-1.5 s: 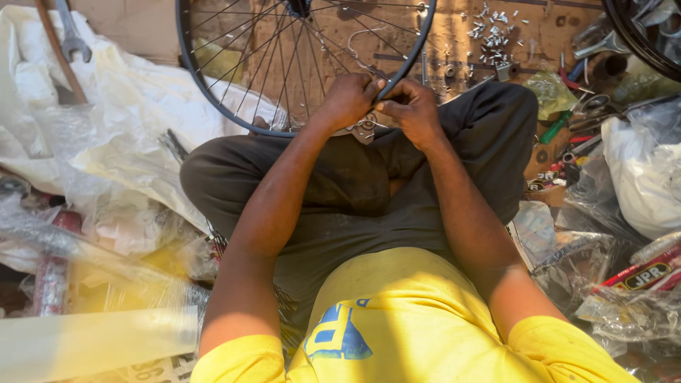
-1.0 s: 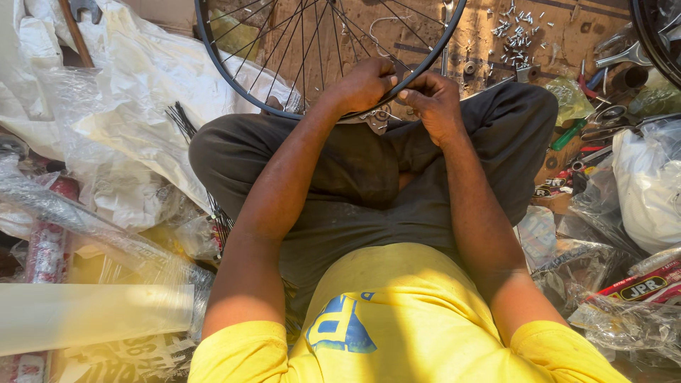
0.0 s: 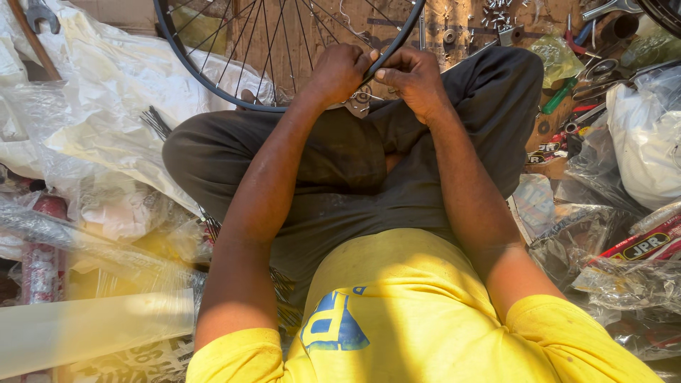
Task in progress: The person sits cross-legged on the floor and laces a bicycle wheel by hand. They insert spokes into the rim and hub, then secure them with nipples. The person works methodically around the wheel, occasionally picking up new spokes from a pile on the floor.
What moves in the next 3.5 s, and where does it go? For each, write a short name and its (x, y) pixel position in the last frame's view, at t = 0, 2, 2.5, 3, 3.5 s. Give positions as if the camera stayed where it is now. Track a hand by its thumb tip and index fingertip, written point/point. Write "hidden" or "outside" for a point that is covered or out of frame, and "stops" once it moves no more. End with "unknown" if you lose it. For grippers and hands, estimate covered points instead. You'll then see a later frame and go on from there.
right hand: (378, 72)/(380, 67) (326, 75)/(327, 71) (318, 86)/(320, 82) (355, 50)/(342, 63) outside

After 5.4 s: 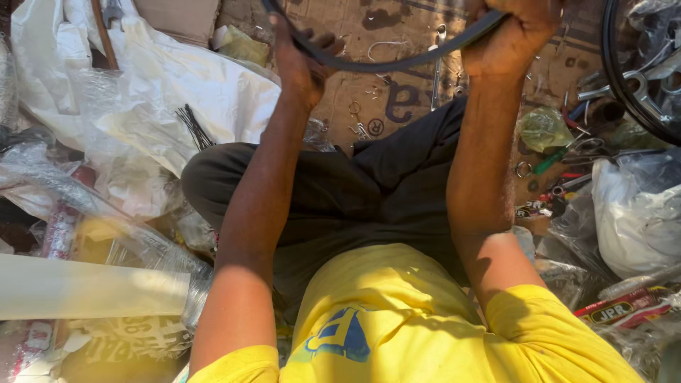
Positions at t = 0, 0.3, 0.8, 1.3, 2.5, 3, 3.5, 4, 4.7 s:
bare black bicycle rim: (383, 66) (286, 41) (227, 3) outside outside (225, 2) outside outside outside
left hand: (275, 26)/(308, 28) outside/(158, 14) outside outside outside outside (84, 5)/(109, 19) (99, 13)/(121, 22) (125, 17)/(141, 20)
right hand: (504, 10)/(502, 18) outside outside outside outside outside outside outside outside

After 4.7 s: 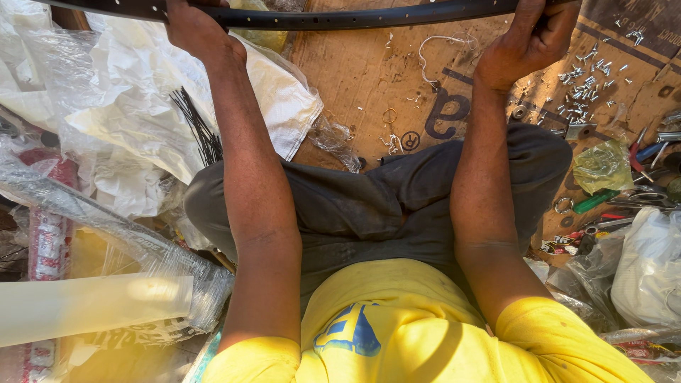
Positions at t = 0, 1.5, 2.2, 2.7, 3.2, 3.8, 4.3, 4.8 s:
bare black bicycle rim: (351, 19) (352, 22) (367, 84) (372, 77) (347, 88) (336, 88) (334, 75) (334, 75)
black hub with loose spokes: (204, 138) (204, 138) (204, 138) (204, 138) (195, 131) (177, 169) (191, 187) (231, 234)
right hand: (542, 7)/(531, 2) outside/(500, 7) outside/(471, 5) outside/(472, 12) (455, 43)/(456, 46) (429, 51)/(432, 52) (565, 48)/(571, 48) (575, 16)/(586, 4)

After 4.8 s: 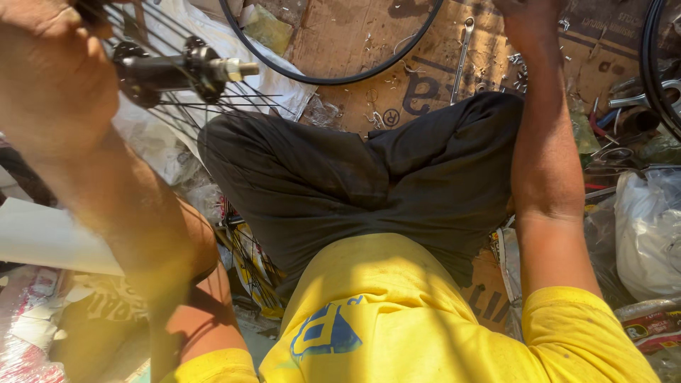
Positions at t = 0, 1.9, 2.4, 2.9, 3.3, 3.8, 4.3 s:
black hub with loose spokes: (176, 72) outside outside outside outside outside outside
left hand: (114, 84)/(82, 64) outside outside outside outside outside outside

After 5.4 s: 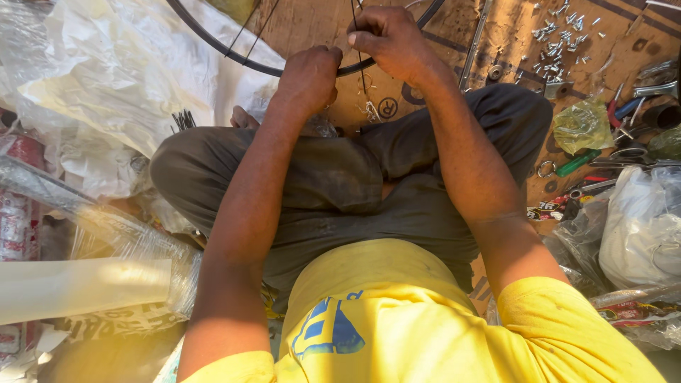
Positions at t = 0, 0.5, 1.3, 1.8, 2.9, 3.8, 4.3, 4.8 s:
bare black bicycle rim: (314, 72) (320, 92) (321, 85) (306, 98) (312, 105) (313, 110) (301, 109) (300, 83)
black hub with loose spokes: (354, 16) (364, 58) (372, 44) (366, 51) (361, 57) (359, 64) hidden hidden
left hand: (327, 79)/(333, 67) (334, 91)/(343, 76) (306, 32)/(311, 25) (368, 97)/(362, 98) (368, 90)/(361, 96) (369, 87)/(357, 96) (350, 80)/(345, 92) (353, 78)/(349, 76)
right hand: (352, 36)/(355, 37) (357, 43)/(360, 44) (366, 71)/(370, 64) (362, 77)/(366, 70) (382, 47)/(371, 49) (396, 59)/(391, 71) unknown

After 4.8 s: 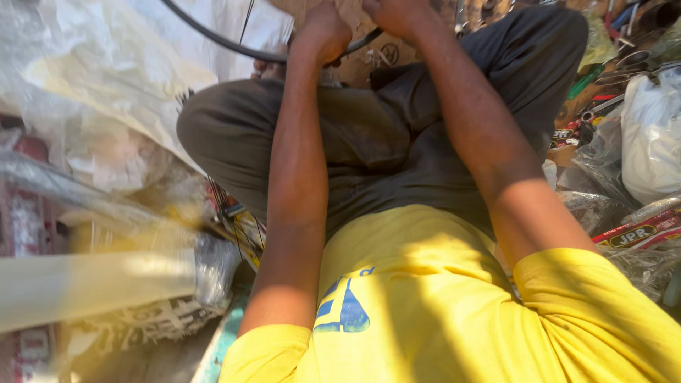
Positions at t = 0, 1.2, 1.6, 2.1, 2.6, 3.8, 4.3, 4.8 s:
bare black bicycle rim: (282, 57) outside outside outside outside outside outside outside
left hand: (333, 45)/(330, 44) (319, 29)/(313, 27) (314, 20)/(312, 22) (314, 15)/(309, 12) (310, 5)/(309, 5) outside outside outside
right hand: (365, 16)/(368, 5) outside outside (357, 6)/outside outside outside outside outside

